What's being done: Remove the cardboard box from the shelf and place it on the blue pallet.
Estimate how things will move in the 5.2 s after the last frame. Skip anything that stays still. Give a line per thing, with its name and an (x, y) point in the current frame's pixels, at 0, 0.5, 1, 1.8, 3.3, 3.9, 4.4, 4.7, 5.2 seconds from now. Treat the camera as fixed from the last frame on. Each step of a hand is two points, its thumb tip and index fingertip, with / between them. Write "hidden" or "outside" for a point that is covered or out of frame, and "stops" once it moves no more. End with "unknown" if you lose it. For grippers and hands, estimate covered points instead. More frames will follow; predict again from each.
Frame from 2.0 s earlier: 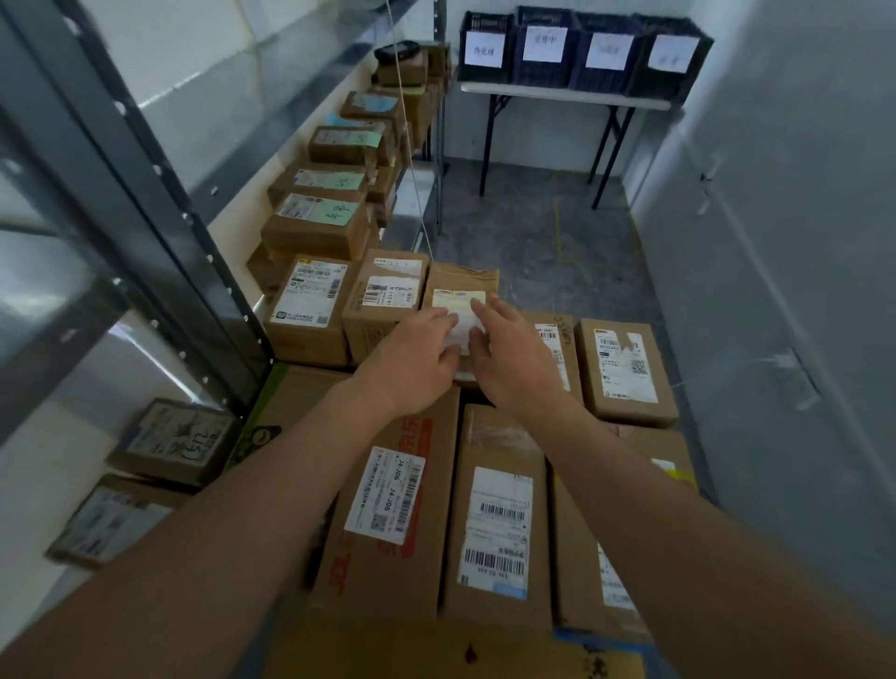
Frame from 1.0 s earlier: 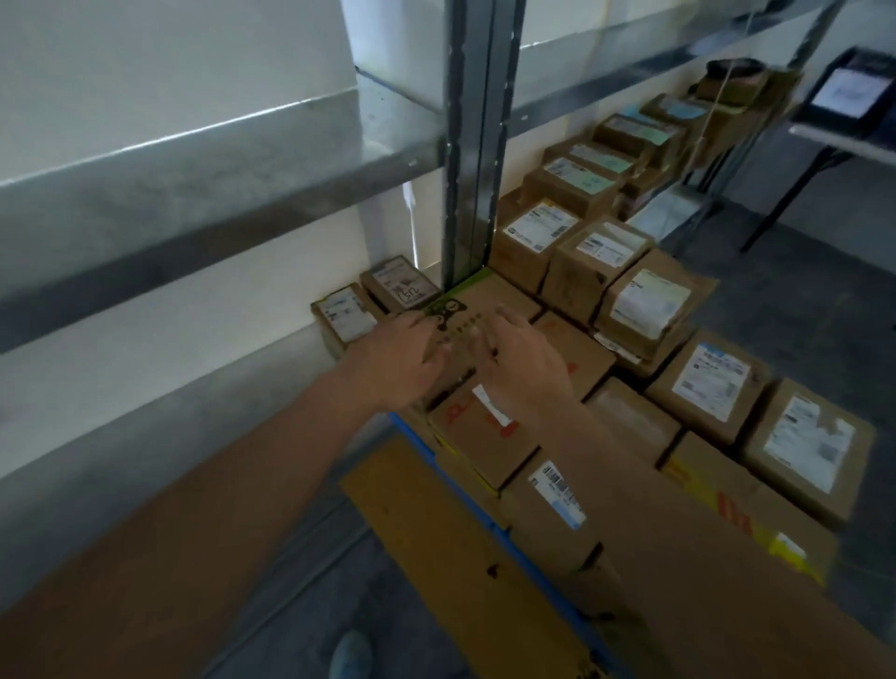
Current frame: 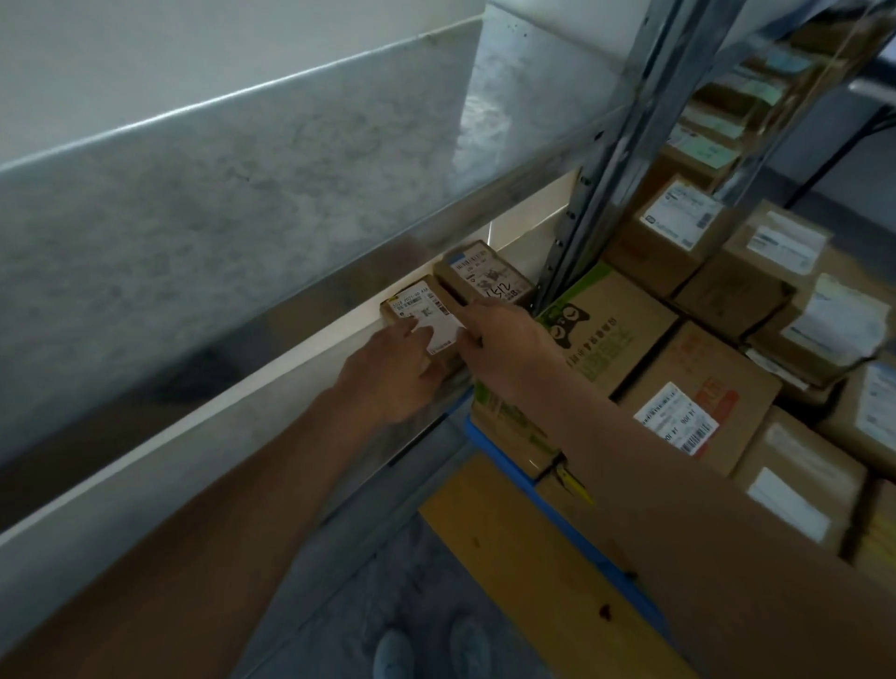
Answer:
small cardboard box with yellow-cornered white label: (426, 316) (425, 317) (417, 337) (396, 337) (401, 366) (663, 457) outside outside outside
left hand: (444, 360)/(430, 332) (446, 362)/(432, 325) (411, 369)/(408, 347) (372, 375)/(374, 337) (378, 426)/(376, 373) (626, 551)/(630, 453) outside outside outside
right hand: (460, 327)/(456, 320) (455, 315)/(457, 312) (439, 342)/(439, 327) (405, 366)/(401, 327) (413, 416)/(417, 379) (689, 578)/(700, 503) outside outside outside

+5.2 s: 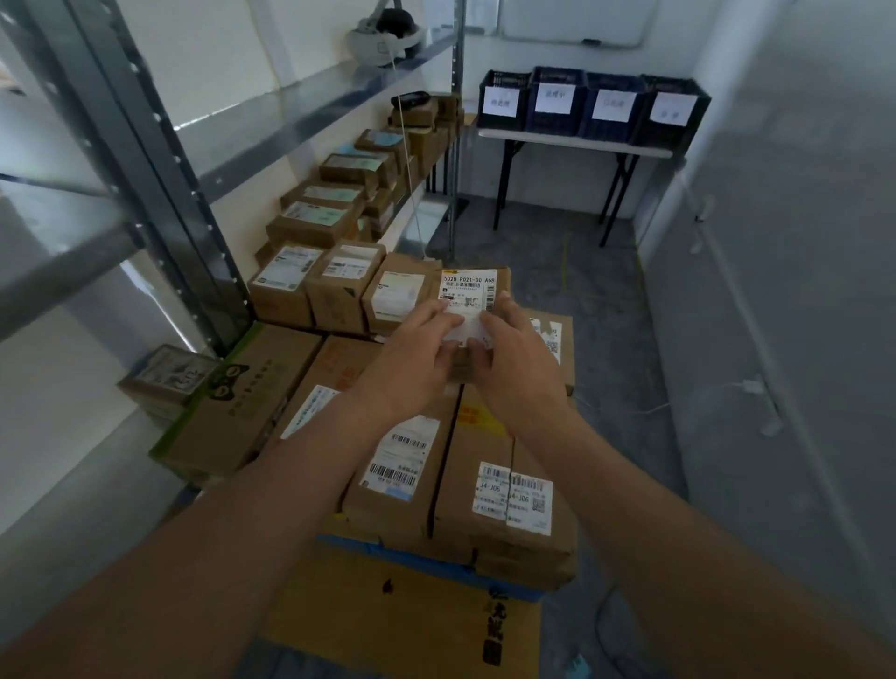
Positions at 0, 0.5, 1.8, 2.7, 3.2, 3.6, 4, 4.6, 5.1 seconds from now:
left hand: (451, 341)/(455, 317) (450, 315)/(458, 295) (451, 309)/(453, 302) (440, 304)/(441, 292) (369, 319)/(360, 305) (261, 370)/(248, 381) (145, 428)/(142, 437) (115, 430)/(116, 421) (172, 416)/(150, 389)
right hand: (475, 337)/(480, 317) (470, 312)/(480, 293) (470, 317)/(472, 306) (458, 305)/(465, 289) (383, 314)/(392, 300) (279, 363)/(306, 384) (184, 405)/(194, 409) (130, 397)/(134, 394) (166, 389)/(166, 372)

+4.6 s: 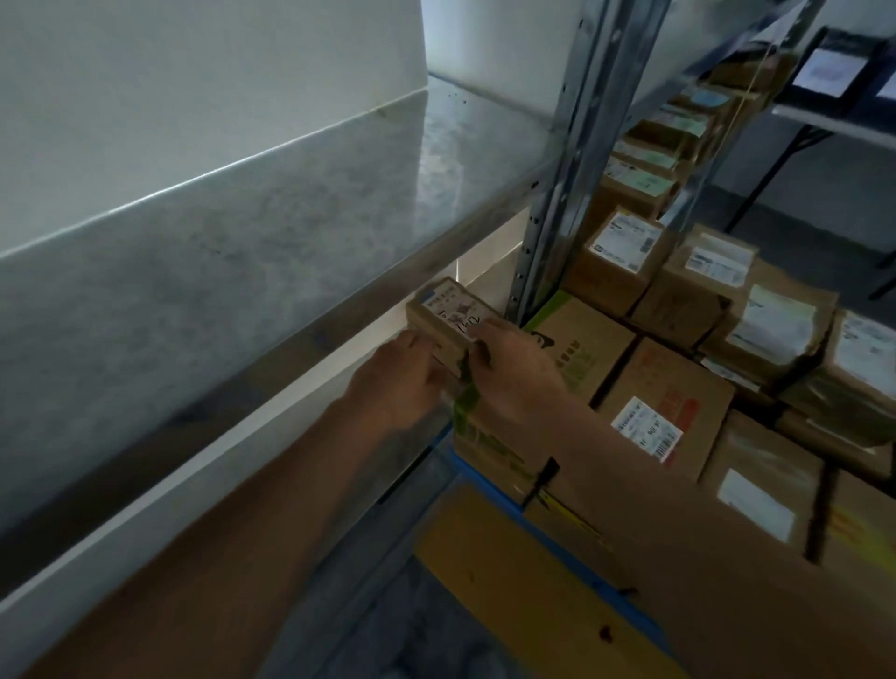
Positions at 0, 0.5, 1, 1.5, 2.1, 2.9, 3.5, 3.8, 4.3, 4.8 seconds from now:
small cardboard box with handwritten 1512 label: (455, 318) (447, 311) (440, 324) (435, 326) (440, 303) (455, 327) (594, 380) (746, 417) outside outside
left hand: (441, 368)/(435, 356) (457, 359)/(440, 322) (454, 360)/(433, 323) (436, 354)/(437, 324) (426, 320)/(422, 284) (438, 354)/(437, 289) (561, 422)/(570, 354) (691, 455)/(698, 372) outside outside
right hand: (474, 345)/(467, 338) (459, 330)/(459, 310) (459, 331)/(456, 307) (441, 332)/(440, 324) (452, 327)/(449, 289) (467, 361)/(462, 320) (598, 439)/(607, 375) (748, 478)/(758, 404) outside outside

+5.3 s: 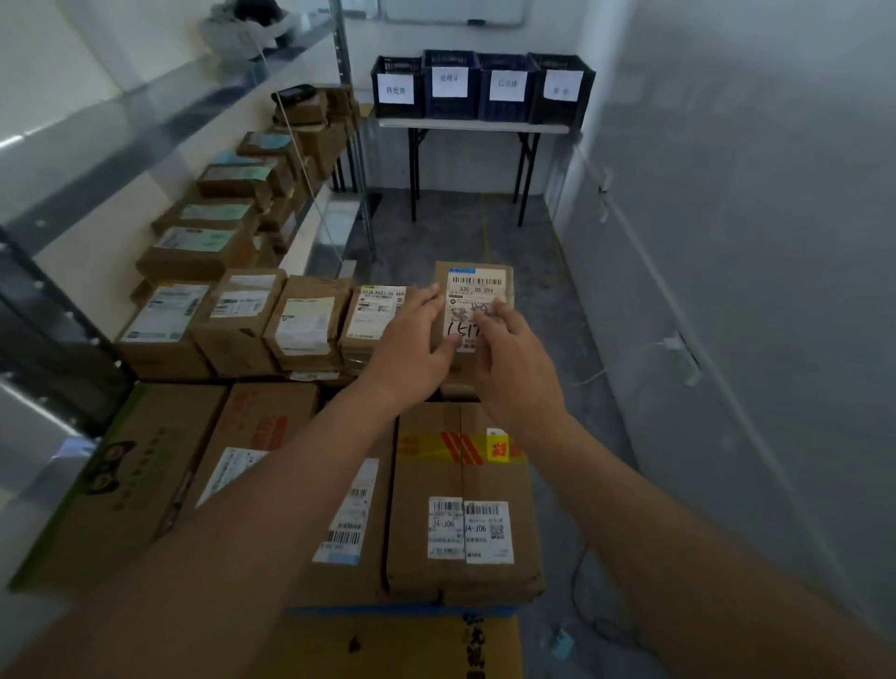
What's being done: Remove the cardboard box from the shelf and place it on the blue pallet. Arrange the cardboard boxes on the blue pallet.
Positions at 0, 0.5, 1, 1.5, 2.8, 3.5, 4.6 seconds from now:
small cardboard box with handwritten 1512 label: (473, 311) (468, 317) (457, 318) (460, 318) stops
left hand: (459, 332)/(442, 287) (463, 330)/(450, 302) (457, 330)/(449, 309) (451, 333)/(446, 313) (143, 556)/(151, 557) (86, 571)/(57, 530) (150, 559)/(79, 557)
right hand: (482, 341)/(479, 314) (489, 345)/(477, 314) (480, 341)/(466, 315) (478, 334)/(465, 308) (193, 539)/(199, 505) (162, 614)/(170, 535) (192, 537)/(201, 487)

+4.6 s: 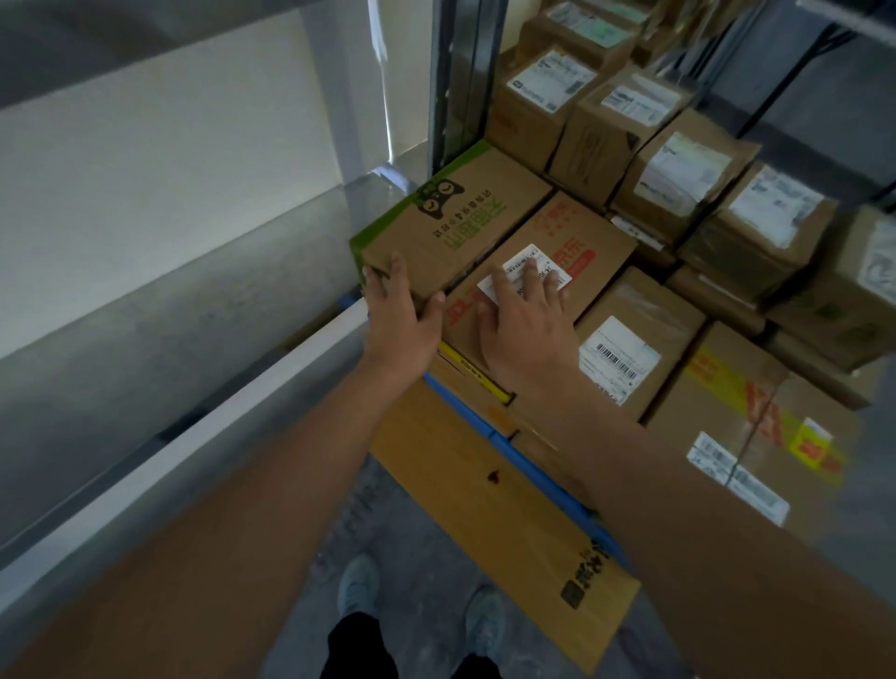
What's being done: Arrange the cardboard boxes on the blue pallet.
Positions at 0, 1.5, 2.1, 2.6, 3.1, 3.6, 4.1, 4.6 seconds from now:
left hand: (444, 290)/(396, 251) (468, 313)/(412, 279) (498, 326)/(439, 293) (523, 365)/(454, 339) (580, 396)/(502, 372) (593, 422)/(547, 386) (588, 422)/(559, 386) (621, 433)/(572, 396)
right hand: (485, 297)/(505, 262) (541, 345)/(540, 308) (576, 365)/(573, 316) (593, 383)/(591, 336) (612, 385)/(600, 345) (640, 397)/(627, 357) (645, 401)/(630, 359) (674, 417)/(655, 373)

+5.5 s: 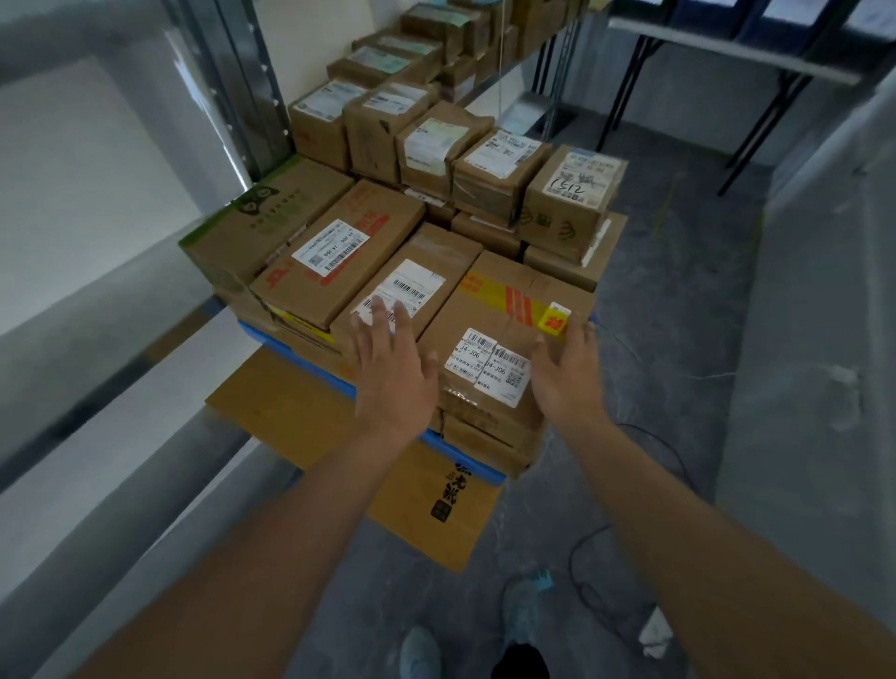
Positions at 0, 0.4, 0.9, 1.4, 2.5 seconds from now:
left hand: (430, 345)/(393, 301) (470, 356)/(451, 316) (495, 336)/(474, 301) (518, 312)/(502, 279) (511, 307)/(475, 274)
right hand: (542, 335)/(570, 313) (554, 337)/(590, 315) (588, 306)/(608, 293) (609, 269)/(614, 262) (588, 281)/(603, 273)

